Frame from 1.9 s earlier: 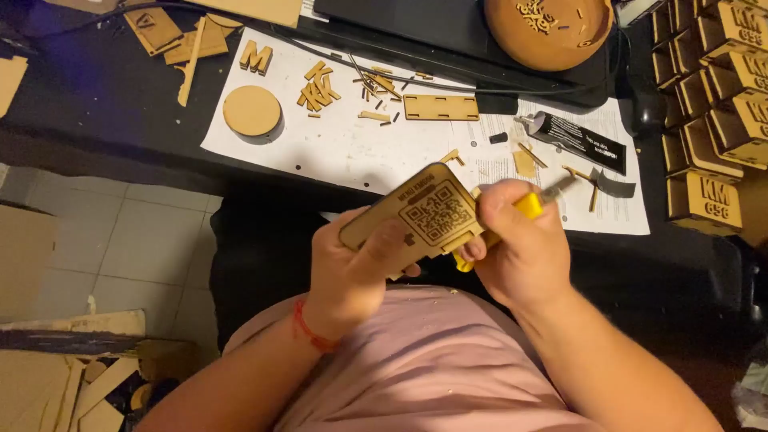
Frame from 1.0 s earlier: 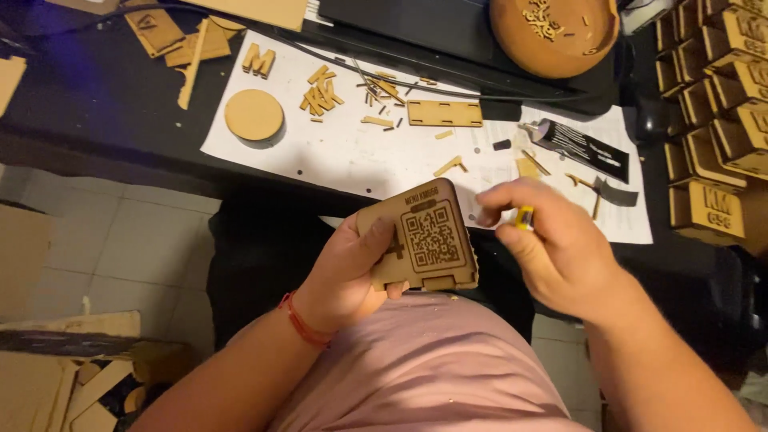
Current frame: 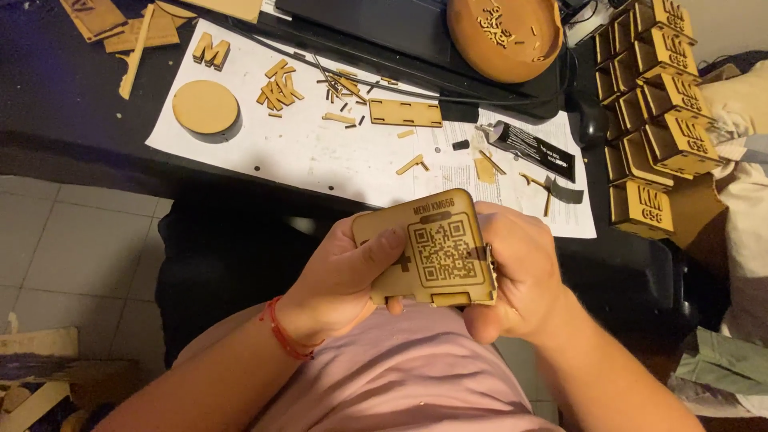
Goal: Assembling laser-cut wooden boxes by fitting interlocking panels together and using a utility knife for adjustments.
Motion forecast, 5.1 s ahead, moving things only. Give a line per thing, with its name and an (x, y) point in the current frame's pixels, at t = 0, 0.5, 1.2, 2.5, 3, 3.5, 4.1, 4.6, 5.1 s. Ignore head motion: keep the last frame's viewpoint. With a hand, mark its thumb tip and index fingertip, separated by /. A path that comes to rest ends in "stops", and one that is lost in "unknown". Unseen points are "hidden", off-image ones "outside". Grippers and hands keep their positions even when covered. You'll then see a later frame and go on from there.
wooden panel with QR code and number 34: (425, 252) (424, 255) (428, 260) (428, 246) (428, 247) (426, 255) (428, 255) (464, 341) (463, 348)
yellow utility knife: (486, 253) (488, 270) hidden (513, 254) (507, 251) (513, 275) (532, 270) (545, 271) (513, 299)
left hand: (408, 226)/(421, 250) (409, 227)/(420, 254) (413, 233)/(425, 260) (405, 240)/(427, 250) (405, 243)/(432, 259) (407, 252)/(428, 253) (402, 273)/(420, 248) (476, 358)/(426, 320) (470, 333)/(429, 330)
right hand: (479, 350)/(464, 261) (477, 355)/(476, 277) (494, 356)/(465, 283) (485, 314)/(476, 233) (485, 310)/(478, 232) (489, 314)/(467, 238) (489, 255)/(479, 249) (506, 268)/(485, 245) outside/(490, 277)

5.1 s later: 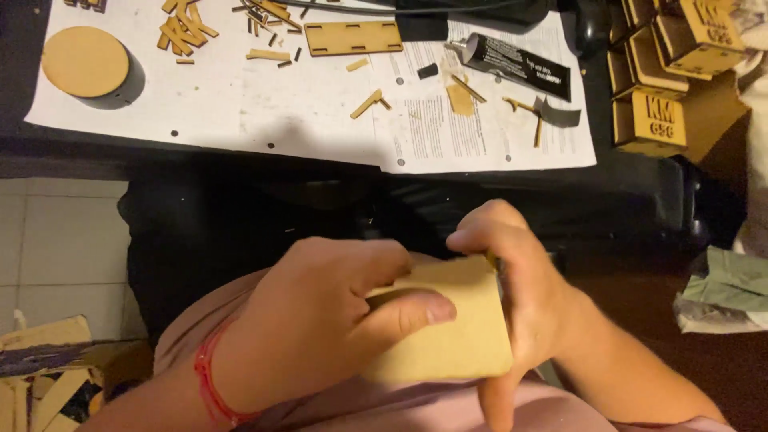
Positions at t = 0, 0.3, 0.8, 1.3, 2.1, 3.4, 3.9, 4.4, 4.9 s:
wooden panel with QR code and number 34: (434, 322) (429, 327) (426, 339) (431, 356) (428, 268) (369, 233) (372, 233) (371, 234) (395, 264)
yellow utility knife: (491, 258) (472, 256) (477, 272) (497, 308) (527, 268) (473, 167) (482, 219) (466, 228) (456, 198)
left hand: (439, 305)/(396, 303) (438, 310)/(426, 298) (439, 322)/(421, 312) (447, 340)/(386, 329) (423, 283)/(414, 247) (371, 217)/(376, 199) (375, 245)/(353, 229) (370, 232)/(358, 225) (395, 247)/(393, 239)
right hand: (512, 425)/(463, 234) (503, 412)/(450, 244) (494, 424)/(452, 263) (519, 430)/(473, 295) (468, 282)/(458, 230) (537, 194)/(424, 119) (422, 253)/(409, 213) (409, 218)/(448, 242) (446, 355)/(430, 183)

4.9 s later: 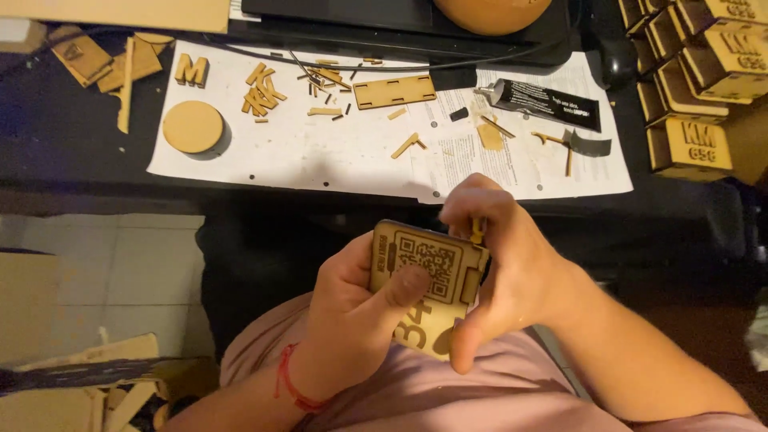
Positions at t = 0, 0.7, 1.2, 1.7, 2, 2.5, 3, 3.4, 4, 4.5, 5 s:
wooden panel with QR code and number 34: (426, 287) (431, 288) (430, 288) (401, 251) (407, 244) (417, 235) (355, 218) (351, 226) (397, 272) (407, 284) (410, 290)
yellow utility knife: (478, 229) (501, 290) (493, 297) (467, 263) (474, 257) (478, 263) (490, 193) (442, 149) (458, 226) (467, 242) (473, 247)
left hand: (425, 272)/(424, 265) (437, 305)/(426, 300) (442, 295)/(404, 289) (407, 265)/(386, 270) (406, 254)/(388, 257) (424, 255)/(393, 256) (344, 198)/(358, 190) (340, 187)/(353, 199) (388, 250)/(403, 233) (402, 267)/(417, 250) (402, 270)/(422, 258)
right hand: (473, 369)/(455, 217) (459, 289)/(445, 273) (462, 286)/(451, 244) (440, 231)/(431, 207) (437, 242)/(441, 268) (439, 242)/(475, 271) (451, 178)/(446, 176) (441, 156)/(419, 105) (448, 308)/(436, 215) (450, 306)/(437, 231) (455, 313)/(443, 234)

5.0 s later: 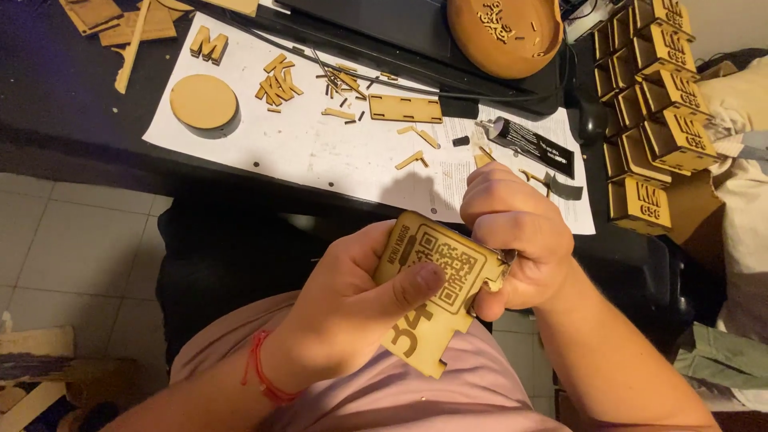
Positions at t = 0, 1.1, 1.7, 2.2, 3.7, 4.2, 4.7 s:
yellow utility knife: (508, 257) (509, 262) (512, 265) (499, 279) (510, 269) (506, 267) (559, 250)
left hand: (439, 271)/(445, 264) (442, 277)/(446, 266) (447, 283)/(442, 270) (440, 277)/(441, 256) (451, 294)/(433, 282) (449, 292)/(432, 278) (455, 298)/(434, 283)
right hand: (491, 315)/(473, 243) (488, 313)/(484, 244) (502, 299)/(480, 246) (491, 282)/(468, 249) (516, 310)/(475, 254) (515, 309)/(469, 247) (576, 316)/(524, 243)

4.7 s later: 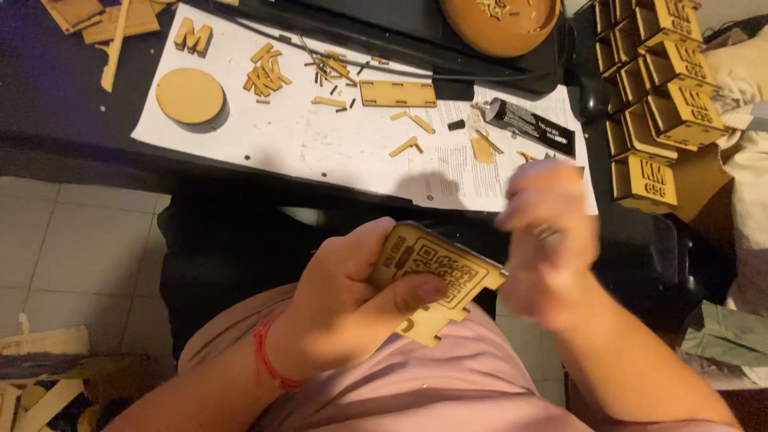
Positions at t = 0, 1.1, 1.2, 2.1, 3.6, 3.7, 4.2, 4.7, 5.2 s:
wooden panel with QR code and number 34: (436, 281) (441, 287) (441, 286) (447, 297) (407, 296) (439, 294) (516, 284) (488, 277) (490, 282)
yellow utility knife: (546, 234) (512, 279) (512, 279) (518, 195) (481, 284) (510, 277) (550, 260) (551, 293) (555, 301)
left hand: (443, 287)/(423, 272) (448, 290)/(420, 284) (447, 290)/(414, 284) (452, 302)/(415, 294) (392, 249)/(368, 279) (432, 248)/(395, 271) (533, 234)/(471, 255) (482, 212)/(459, 251) (489, 217)/(458, 259)
right hand: (562, 300)/(512, 228) (521, 278)/(474, 262) (522, 280)/(472, 260) (512, 288)/(467, 252) (479, 291)/(457, 298) (518, 295)/(487, 294) (557, 369)/(528, 280) (545, 369)/(523, 297) (548, 382)/(536, 304)

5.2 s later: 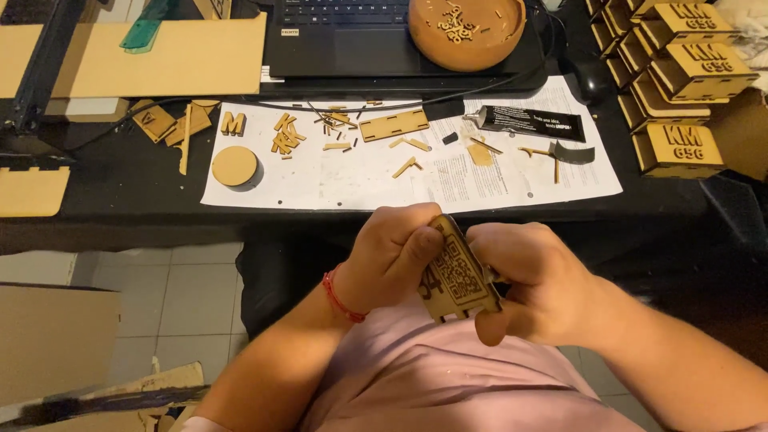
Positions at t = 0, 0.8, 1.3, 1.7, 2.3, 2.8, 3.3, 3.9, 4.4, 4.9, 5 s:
wooden panel with QR code and number 34: (455, 272) (421, 240) (447, 239) (448, 247) (460, 250) (458, 251) (451, 237) (460, 246) (451, 250) (457, 255) (458, 258)
yellow utility knife: (497, 278) (500, 209) (501, 199) (497, 202) (508, 212) (511, 261) (507, 258) (511, 257) (529, 231) (503, 225) (506, 229)
left hand: (436, 219)/(433, 257) (392, 194)/(393, 229) (410, 186)/(435, 207) (412, 190)/(441, 208) (427, 198)/(444, 221) (422, 201)/(446, 223) (414, 187)/(424, 218) (425, 196)/(446, 218) (416, 199)/(435, 223) (424, 200)/(448, 223) (423, 201)/(442, 230)
right hand: (479, 343)/(495, 285) (520, 232)/(464, 186) (508, 198)/(497, 187) (508, 193)/(491, 186) (516, 194)/(490, 197) (509, 242)/(490, 241) (515, 241)/(501, 239) (511, 230)/(494, 234) (530, 225)/(511, 225) (501, 234)/(493, 242) (503, 239)/(481, 227)

